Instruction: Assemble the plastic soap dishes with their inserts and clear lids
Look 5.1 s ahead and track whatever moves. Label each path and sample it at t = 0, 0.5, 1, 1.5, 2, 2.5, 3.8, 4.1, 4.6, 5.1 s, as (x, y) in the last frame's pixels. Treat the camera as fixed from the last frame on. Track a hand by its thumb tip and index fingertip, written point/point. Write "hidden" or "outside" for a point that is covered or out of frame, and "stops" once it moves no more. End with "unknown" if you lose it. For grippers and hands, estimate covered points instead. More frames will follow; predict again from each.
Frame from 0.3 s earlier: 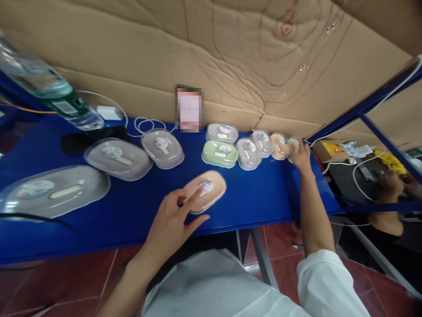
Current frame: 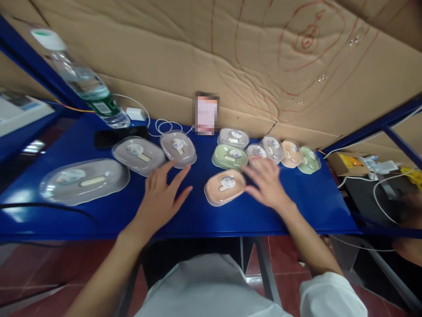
peach soap dish with clear lid: (225, 188) (219, 185) (217, 182) stops
gray soap dish insert: (179, 150) (187, 158) (190, 155) (193, 155) (193, 155) (193, 155) (195, 150) (194, 151) (191, 138) (195, 146)
clear lid with sticker: (178, 145) (186, 153) (190, 150) (176, 127) stops
gray soap dish insert: (139, 156) (139, 156) (139, 156) (139, 156) (161, 146) (163, 148) (158, 148) stops
clear lid with sticker: (137, 151) (137, 151) (137, 151) (137, 151) (154, 139) (137, 131) stops
green soap dish insert: (229, 158) (229, 158) (229, 158) (229, 158) (229, 158) (229, 158) (225, 158) (224, 157) (240, 153) (230, 176)
clear lid with sticker: (231, 154) (231, 154) (231, 154) (227, 151) (229, 154) (231, 138) (222, 137) stops
left hand: (188, 186)/(190, 165) (191, 173)/(181, 150) (193, 168)/(188, 141) (182, 149)/(176, 125) (175, 148)/(174, 135) (178, 146)/(177, 136) (197, 161)/(202, 157) (195, 165)/(200, 160) (186, 149)/(190, 139) (175, 156)/(188, 147)
right hand: (244, 186)/(241, 166) (214, 205)/(210, 181) (219, 196)/(217, 180) (232, 169)/(228, 152) (233, 154)/(229, 149) (237, 141)/(234, 131) (224, 172)/(220, 165) (228, 167)/(219, 161) (241, 145)/(235, 141) (234, 135)/(225, 132)

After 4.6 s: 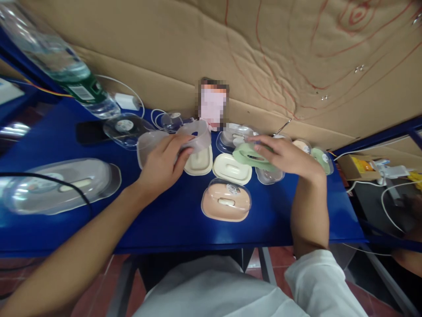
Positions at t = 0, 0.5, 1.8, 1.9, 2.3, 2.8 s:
peach soap dish with clear lid: (226, 201) (226, 201) (226, 201) (226, 201) (227, 232) (231, 239)
gray soap dish insert: (194, 137) (199, 144) stops
gray soap dish insert: (152, 149) (155, 144) (164, 138) (165, 142) (167, 152) (167, 152)
green soap dish insert: (253, 157) (239, 183) stops
left hand: (189, 150)/(194, 138) (175, 157)/(190, 147) (178, 149)/(179, 137) (184, 162)/(189, 149) (216, 249)/(234, 228) (220, 249)/(226, 223)
right hand: (255, 148)/(246, 142) (244, 134)/(233, 129) (237, 130)/(236, 136) (240, 126)/(238, 131) (249, 137)/(232, 127) (230, 250)/(249, 232)

